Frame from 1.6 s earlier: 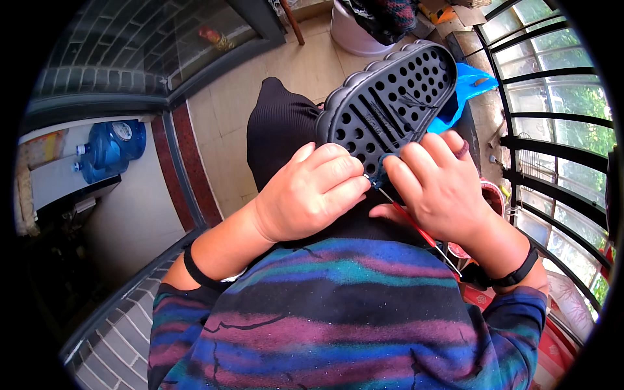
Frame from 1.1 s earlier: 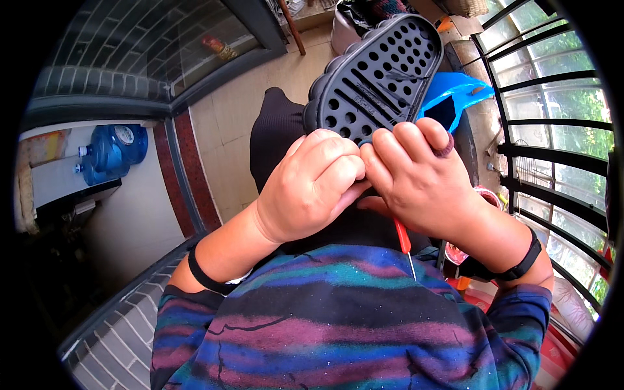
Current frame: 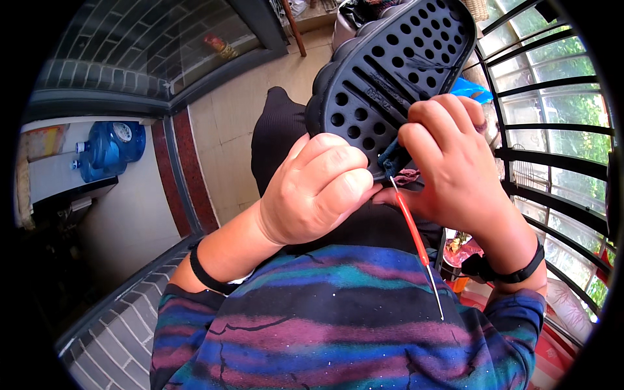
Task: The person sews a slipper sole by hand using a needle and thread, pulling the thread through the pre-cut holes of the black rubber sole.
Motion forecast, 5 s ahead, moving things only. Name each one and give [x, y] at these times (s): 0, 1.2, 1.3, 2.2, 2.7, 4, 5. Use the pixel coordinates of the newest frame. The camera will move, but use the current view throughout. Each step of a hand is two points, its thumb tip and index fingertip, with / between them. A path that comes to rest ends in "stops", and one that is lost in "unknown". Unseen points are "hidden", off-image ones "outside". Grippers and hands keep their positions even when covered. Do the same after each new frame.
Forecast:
black rubber slipper sole: [388, 88] [385, 81] [382, 80] [385, 137] [389, 187] [329, 128] hidden
red-handled hook needle: [412, 230] [412, 222] [414, 217] [454, 236] [455, 228] [407, 276] outside
pink-purple yarn: [408, 176] [397, 171] [396, 171] hidden hidden [558, 168] hidden
left hand: [366, 189]/[361, 182] [363, 178]/[377, 163] [363, 177]/[376, 161] [348, 219]/[360, 178] [337, 248]/[355, 184] [161, 87]/[219, 108] unknown
right hand: [386, 196]/[410, 142] [385, 198]/[419, 167] [389, 194]/[419, 171] [406, 227]/[408, 217] [400, 247]/[398, 225] [332, 241]/[376, 222] unknown

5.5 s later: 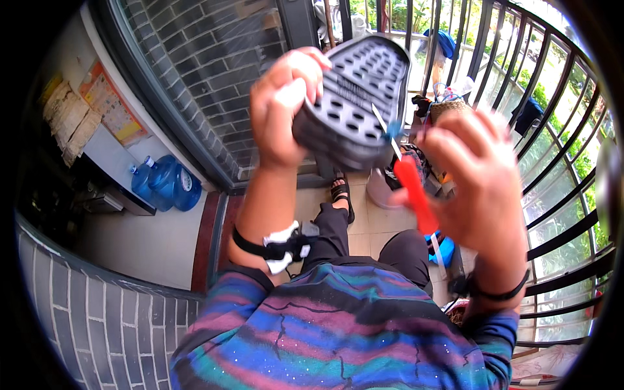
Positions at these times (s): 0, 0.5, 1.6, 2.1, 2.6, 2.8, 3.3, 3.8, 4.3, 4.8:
black rubber slipper sole: [357, 97] hidden [373, 140] [360, 188] [364, 238] [368, 240] [372, 246] [368, 254] [354, 245] [361, 203]
red-handled hook needle: [414, 193] hidden [422, 220] [413, 230] [401, 262] [406, 275] [417, 267] [426, 234] [381, 251] [399, 258]
pink-purple yarn: [421, 132] hidden [396, 154] [397, 189] [373, 227] [371, 248] [370, 253] [364, 253] [353, 236] [371, 209]
left hand: [294, 87]/[304, 94] outside [335, 137]/[337, 143] [343, 131]/[342, 153] [369, 177]/[361, 198] [366, 194]/[360, 211] [370, 204]/[364, 218] [365, 204]/[358, 215] [354, 190]/[352, 208] [322, 171]/[329, 184]

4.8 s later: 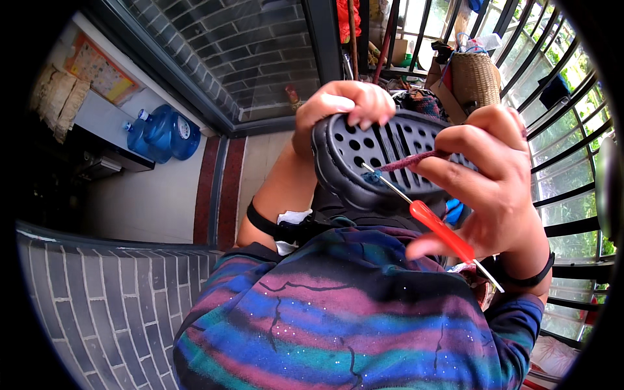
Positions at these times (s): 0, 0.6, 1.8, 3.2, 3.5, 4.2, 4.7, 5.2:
black rubber slipper sole: [390, 151] [392, 144] [391, 141] [391, 110] [392, 121] [402, 118] [412, 118] [385, 83]
red-handled hook needle: [441, 230] [404, 245] [437, 243] [490, 208] [486, 195] [485, 178] [489, 186] [478, 212]
pink-purple yarn: [409, 161] [381, 187] [402, 189] [432, 203] [436, 200] [434, 185] [438, 194] [440, 179]
left hand: [342, 107]/[348, 124] [322, 131]/[326, 135] [319, 124]/[325, 131] [367, 230]/[346, 204] [359, 220]/[358, 218] [377, 202]/[377, 194] [386, 206]/[391, 199] [391, 195]/[374, 176]
right hand: [407, 249]/[429, 165] [382, 227]/[397, 203] [397, 232]/[429, 203] [442, 250]/[442, 211] [444, 228]/[448, 212] [439, 212]/[454, 202] [439, 221]/[460, 204] [429, 222]/[445, 187]

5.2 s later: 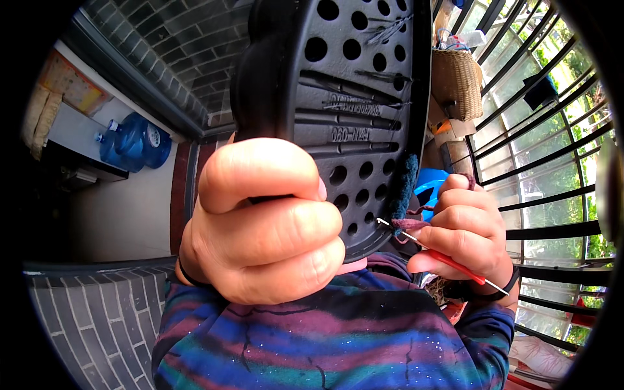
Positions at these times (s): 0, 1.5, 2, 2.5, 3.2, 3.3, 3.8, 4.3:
black rubber slipper sole: [346, 112] [339, 65] [363, 67] [335, 37] [337, 33] [331, 36] [342, 104] [346, 165]
red-handled hook needle: [451, 263] [452, 231] [445, 264] [437, 249] [453, 240] [444, 252] [448, 265] [448, 222]
pink-purple yarn: [410, 224] [424, 163] [419, 148] [399, 82] [513, 85] [390, 99] [403, 188] [373, 214]
left hand: [352, 245]/[326, 245] [326, 148]/[290, 136] [369, 182]/[322, 155] [359, 142]/[310, 131] [343, 143]/[307, 133] [350, 136]/[308, 129] [313, 164]/[284, 151] [286, 168]/[279, 155]
right hand: [395, 271]/[416, 235] [411, 239]/[447, 194] [395, 229]/[442, 169] [380, 196]/[414, 90] [414, 165]/[425, 110] [400, 191]/[412, 111] [403, 244]/[415, 218] [438, 210]/[397, 224]

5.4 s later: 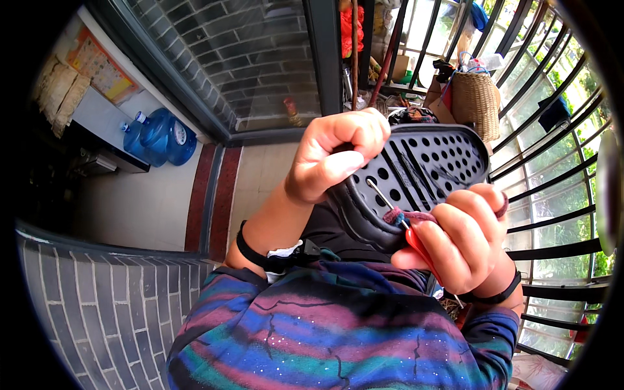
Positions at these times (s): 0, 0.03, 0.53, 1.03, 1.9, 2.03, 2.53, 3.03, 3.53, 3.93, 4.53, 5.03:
black rubber slipper sole: [408, 177] [405, 173] [392, 128] [397, 106] [393, 97] [392, 92] [367, 94] [374, 241] [361, 265] [372, 265] [374, 243] [371, 194]
red-handled hook needle: [421, 252] [422, 249] [426, 238] [422, 244] [430, 255] [425, 250] [443, 228] [410, 262] [428, 289] [443, 257] [426, 246] [476, 188]
pink-purple yarn: [417, 215] [418, 214] [416, 162] [478, 139] [399, 157] [402, 156] [422, 156] [383, 221] [359, 268] [364, 266] [367, 207] [395, 179]
left hand: [356, 164]/[354, 164] [354, 163]/[352, 161] [355, 160]/[344, 148] [376, 178]/[364, 161] [374, 172]/[356, 158] [376, 177]/[357, 163] [347, 147]/[326, 144] [374, 180]/[364, 186] [357, 230]/[353, 217] [357, 226]/[352, 219] [360, 172]/[370, 195] [355, 138]/[346, 145]
right hand: [390, 250]/[425, 222] [391, 248]/[428, 221] [391, 234]/[419, 166] [395, 205]/[414, 159] [397, 233]/[408, 156] [406, 217]/[414, 154] [412, 203]/[438, 169] [398, 249]/[395, 228] [390, 291]/[376, 273] [407, 276]/[389, 270] [396, 223]/[388, 199] [435, 146]/[410, 133]

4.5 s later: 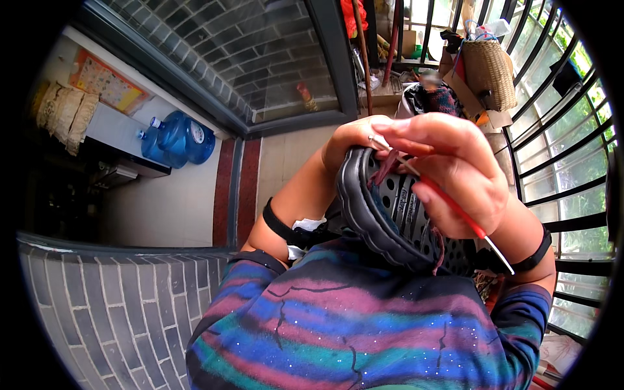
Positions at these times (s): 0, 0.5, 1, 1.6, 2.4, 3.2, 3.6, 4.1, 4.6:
black rubber slipper sole: [398, 210] [391, 161] [411, 109] [443, 105] [445, 125] [442, 135] [443, 194] [429, 223] [426, 223]
red-handled hook needle: [452, 205] [497, 141] [471, 113] [501, 138] [500, 156] [504, 141] [480, 162] [444, 183] [437, 185]
pink-purple yarn: [386, 168] [412, 140] [410, 135] [427, 117] [426, 131] [433, 139] [436, 212] [424, 238] [423, 240]
left hand: [376, 136]/[390, 160] [368, 105]/[360, 115] [348, 12]/[372, 22] [392, 52]/[370, 24] [399, 75]/[386, 47] [388, 73]/[382, 56] [376, 206]/[403, 159] [375, 259]/[385, 243] [379, 257]/[391, 242]
right hand: [418, 182]/[407, 157] [448, 101]/[421, 90] [437, 101]/[434, 97] [468, 117]/[472, 104] [466, 137]/[474, 125] [474, 122]/[466, 115] [457, 176]/[447, 157] [424, 199]/[421, 190] [419, 202]/[417, 195]

